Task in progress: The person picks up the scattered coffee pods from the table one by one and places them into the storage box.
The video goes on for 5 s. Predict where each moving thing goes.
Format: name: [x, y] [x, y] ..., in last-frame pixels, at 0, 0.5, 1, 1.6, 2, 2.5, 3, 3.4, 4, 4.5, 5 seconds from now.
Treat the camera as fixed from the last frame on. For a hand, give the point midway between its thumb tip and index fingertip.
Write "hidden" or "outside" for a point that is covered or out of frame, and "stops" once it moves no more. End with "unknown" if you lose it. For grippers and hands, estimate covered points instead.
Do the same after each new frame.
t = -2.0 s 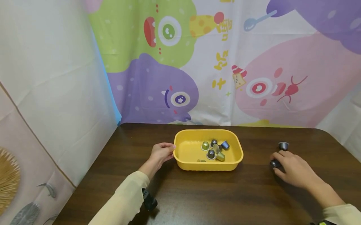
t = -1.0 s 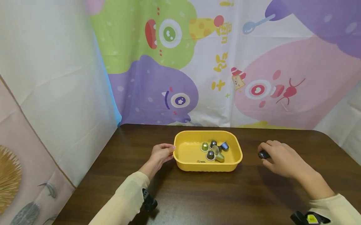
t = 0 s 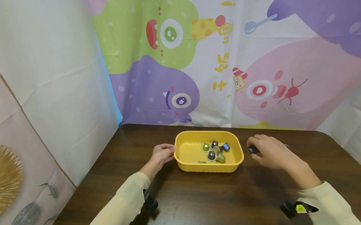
black coffee pod: [253, 149] [240, 144] [234, 142] [231, 141] [227, 137] [218, 131] [212, 148] stops
right hand: [244, 150] [233, 145] [228, 142] [225, 142] [222, 139] [214, 133] [213, 134] [221, 140] [239, 147] [254, 151] [265, 153]

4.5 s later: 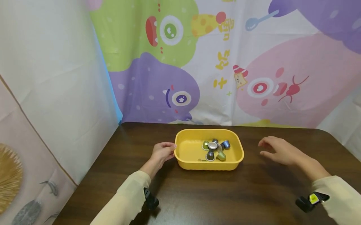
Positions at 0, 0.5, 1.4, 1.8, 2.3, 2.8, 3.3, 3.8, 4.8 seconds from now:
red coffee pod: hidden hidden [285, 158] [284, 158] [284, 159] [284, 158] [283, 155] [276, 151] [259, 150]
right hand: [254, 149] [266, 151] [277, 157] [276, 158] [275, 159] [275, 159] [274, 156] [267, 152] [252, 150]

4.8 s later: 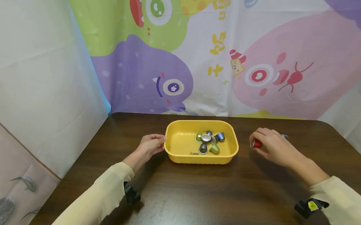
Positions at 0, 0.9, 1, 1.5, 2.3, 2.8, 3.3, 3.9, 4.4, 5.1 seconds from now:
red coffee pod: [256, 144] [248, 143] [246, 141] [235, 136] [222, 127] [212, 123] [204, 120] [181, 140] stops
right hand: [247, 144] [240, 144] [238, 143] [227, 137] [212, 130] [205, 125] [198, 122] [206, 120] [224, 122] [250, 129]

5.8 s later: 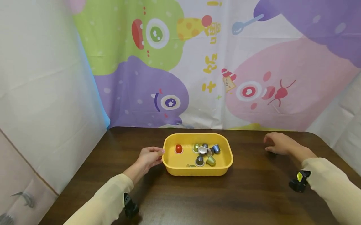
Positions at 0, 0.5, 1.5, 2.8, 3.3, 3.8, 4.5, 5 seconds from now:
dark gray coffee pod: [275, 149] [275, 149] [271, 150] [261, 153] [258, 156] [254, 156] [247, 155] [241, 152]
right hand: [260, 145] [266, 149] [262, 150] [253, 152] [250, 155] [246, 155] [240, 154] [234, 151]

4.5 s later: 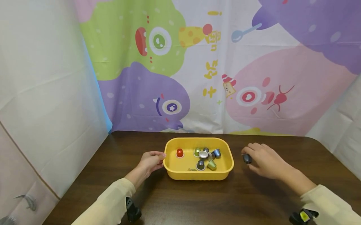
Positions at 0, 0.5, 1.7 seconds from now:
dark gray coffee pod: [247, 158] [242, 155] [215, 140]
right hand: [240, 158] [234, 155] [211, 143]

